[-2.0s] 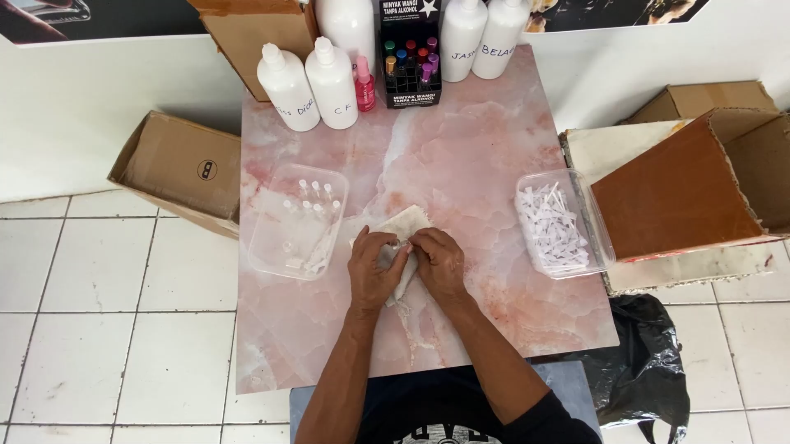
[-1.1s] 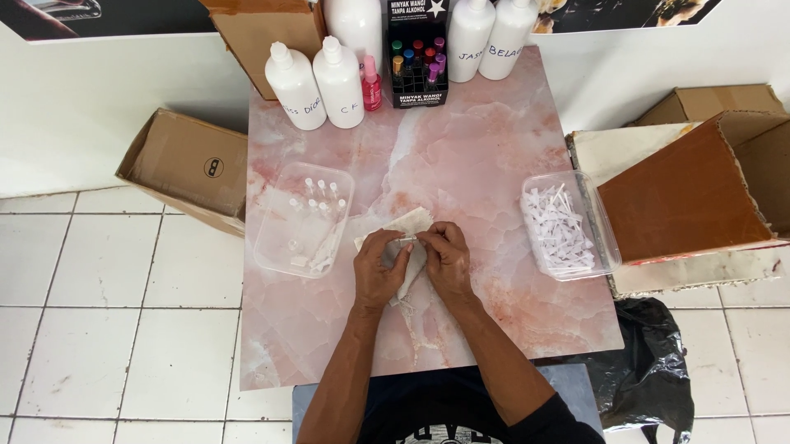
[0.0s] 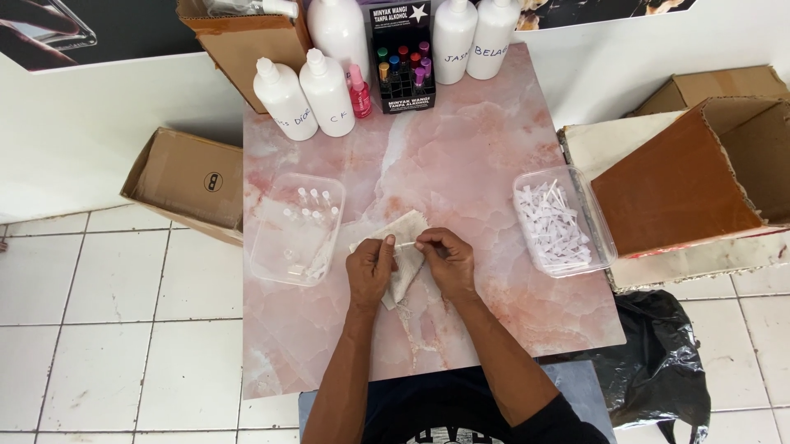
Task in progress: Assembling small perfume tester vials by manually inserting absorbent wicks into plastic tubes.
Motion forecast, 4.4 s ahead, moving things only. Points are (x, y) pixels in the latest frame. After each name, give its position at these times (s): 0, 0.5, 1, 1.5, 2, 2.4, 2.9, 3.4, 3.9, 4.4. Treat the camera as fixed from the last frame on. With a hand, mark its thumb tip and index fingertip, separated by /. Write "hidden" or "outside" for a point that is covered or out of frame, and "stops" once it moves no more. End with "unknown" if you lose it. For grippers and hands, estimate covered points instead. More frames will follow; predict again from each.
small clear vial: (390, 247) (407, 250) (404, 250) (406, 249) (407, 248) (392, 246) (384, 241) (395, 243) (409, 245) (408, 248)
left hand: (390, 235)/(394, 255) (414, 257)/(410, 244) (413, 254)/(407, 242) (414, 253)/(412, 241) (412, 250)/(408, 241) (400, 245)/(393, 233) (386, 236)/(387, 235) (408, 247)/(397, 228) (411, 251)/(409, 239) (405, 248)/(408, 235)

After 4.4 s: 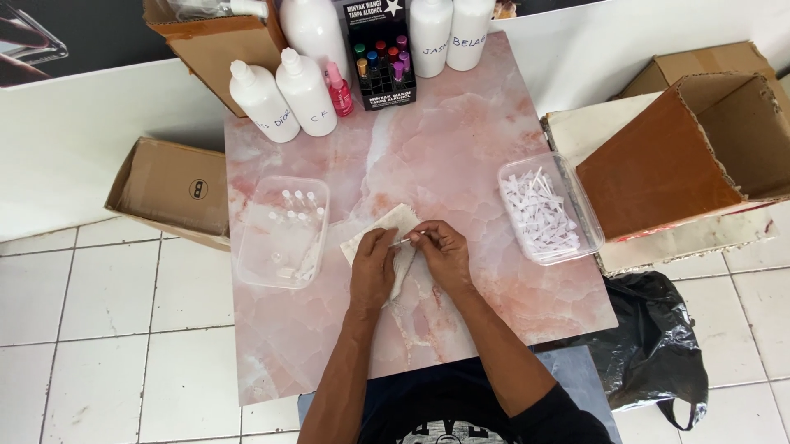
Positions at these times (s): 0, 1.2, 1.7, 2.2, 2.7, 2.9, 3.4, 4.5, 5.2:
right hand: (411, 234)/(412, 226) (414, 237)/(418, 238) (420, 232)/(424, 230) (437, 225)/(443, 227) (413, 239)/(419, 238) (410, 240)/(415, 240) (415, 236)/(418, 235) (410, 244)/(406, 242) (412, 245)/(415, 229)

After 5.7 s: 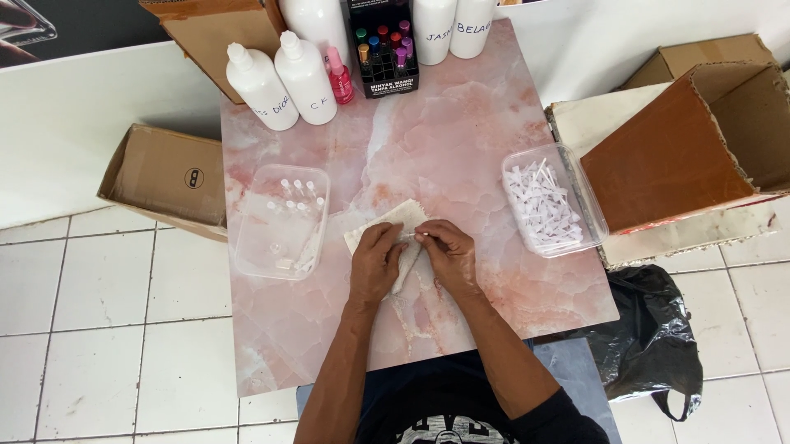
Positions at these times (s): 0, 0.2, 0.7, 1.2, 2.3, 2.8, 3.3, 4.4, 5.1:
white cotton swab: (416, 234) (412, 236) (416, 232) (439, 223) (478, 207) stops
small clear vial: (401, 239) (396, 238) (397, 236) (390, 236) (367, 228) (364, 231) (369, 232) hidden hidden
cream cloth: (401, 239) (401, 239) (401, 239) (401, 239) (398, 247) (411, 239) (391, 242) (403, 255) (397, 262)
left hand: (402, 241)/(402, 227) (397, 239)/(400, 227) (400, 240)/(398, 226) (398, 237)/(394, 222) (376, 227)/(369, 218) (377, 230)/(368, 224) (373, 228)/(371, 225) (377, 234)/(385, 231) (381, 230)/(385, 253)
right hand: (416, 233)/(415, 230) (411, 238)/(408, 236) (418, 231)/(416, 230) (443, 214)/(441, 217) (412, 233)/(423, 216) (419, 218)/(422, 217) (385, 243)/(380, 231) (398, 225)/(393, 237) (389, 256)/(384, 248)

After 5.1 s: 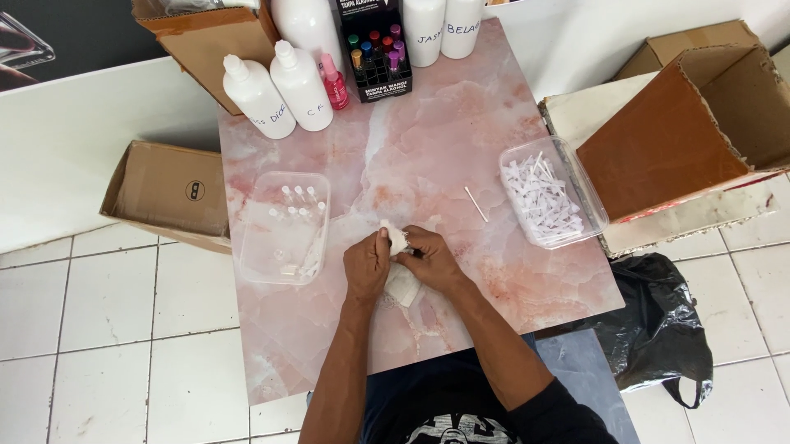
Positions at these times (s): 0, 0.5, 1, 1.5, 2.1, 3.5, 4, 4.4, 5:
cream cloth: (400, 261) (395, 260) (393, 253) (395, 246) (395, 243) (394, 249) (390, 241) (421, 225) (392, 239)
left hand: (382, 230)/(387, 253) (375, 233)/(382, 233) (375, 234)/(381, 230) (386, 232)/(386, 242) (378, 232)/(378, 218) (389, 242)/(389, 231) (385, 237)/(379, 225) (376, 231)/(370, 220) (396, 243)/(391, 234)
right hand: (391, 256)/(386, 249) (396, 250)/(397, 257) (392, 241)/(391, 248) (388, 248)/(394, 253) (397, 239)/(393, 233) (402, 227)/(397, 229) (383, 247)/(384, 222) (435, 218)/(425, 211) (401, 217)/(419, 194)

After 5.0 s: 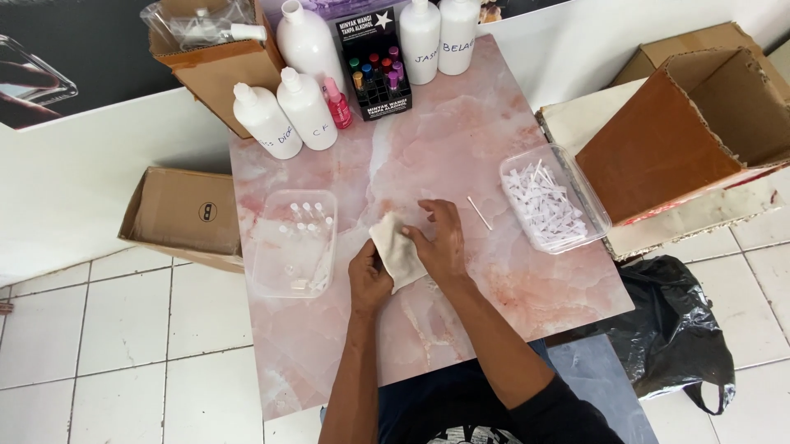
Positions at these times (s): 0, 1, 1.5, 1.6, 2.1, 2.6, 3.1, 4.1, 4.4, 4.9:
cream cloth: (396, 250) (386, 258) (385, 259) (383, 257) (381, 254) (383, 255) (389, 245) (394, 244) (393, 245) (398, 238)
left hand: (401, 254)/(395, 245) (388, 249)/(382, 232) (384, 246)/(383, 239) (382, 246)/(383, 237) (377, 247)/(379, 237) (377, 245)/(378, 231) (385, 240)/(385, 228) (383, 238)/(381, 224) stops
right hand: (404, 228)/(420, 205) (394, 248)/(387, 236) (393, 254)/(387, 236) (392, 253)/(386, 239) (390, 252)/(382, 236) (389, 254)/(383, 236) (400, 241)/(389, 244) (400, 237)/(389, 245) (399, 237)/(386, 238) (404, 235)/(389, 233)

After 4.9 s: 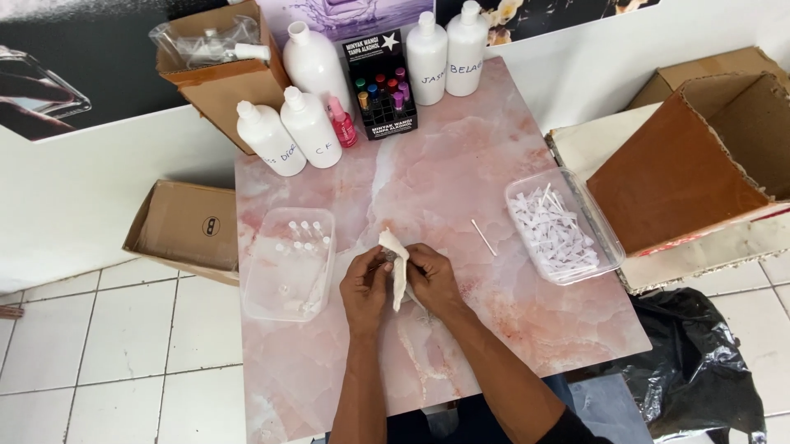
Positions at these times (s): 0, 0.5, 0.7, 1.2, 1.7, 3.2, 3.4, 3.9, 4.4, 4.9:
small clear vial: (386, 261) (390, 232) (390, 224) hidden hidden hidden hidden hidden hidden hidden
cream cloth: (397, 264) (401, 239) (407, 231) (394, 234) (388, 232) (392, 238) (390, 238) (391, 234) (402, 233) (394, 238)
left hand: (388, 264)/(380, 245) (392, 235)/(387, 221) (387, 232)/(385, 218) (394, 233)/(392, 217) (396, 230)/(382, 211) (388, 225)/(387, 213) (364, 219)/(386, 211) (383, 222)/(382, 214) (392, 230)/(390, 218) (384, 231)/(386, 221)
right hand: (404, 260)/(389, 258) (406, 232)/(396, 228) (401, 226)/(395, 224) (395, 220)/(396, 224) (392, 221)/(387, 224) (392, 230)/(403, 228) (395, 231)/(409, 229) (397, 218)/(398, 208) (404, 216)/(399, 211) (394, 222)/(391, 220)

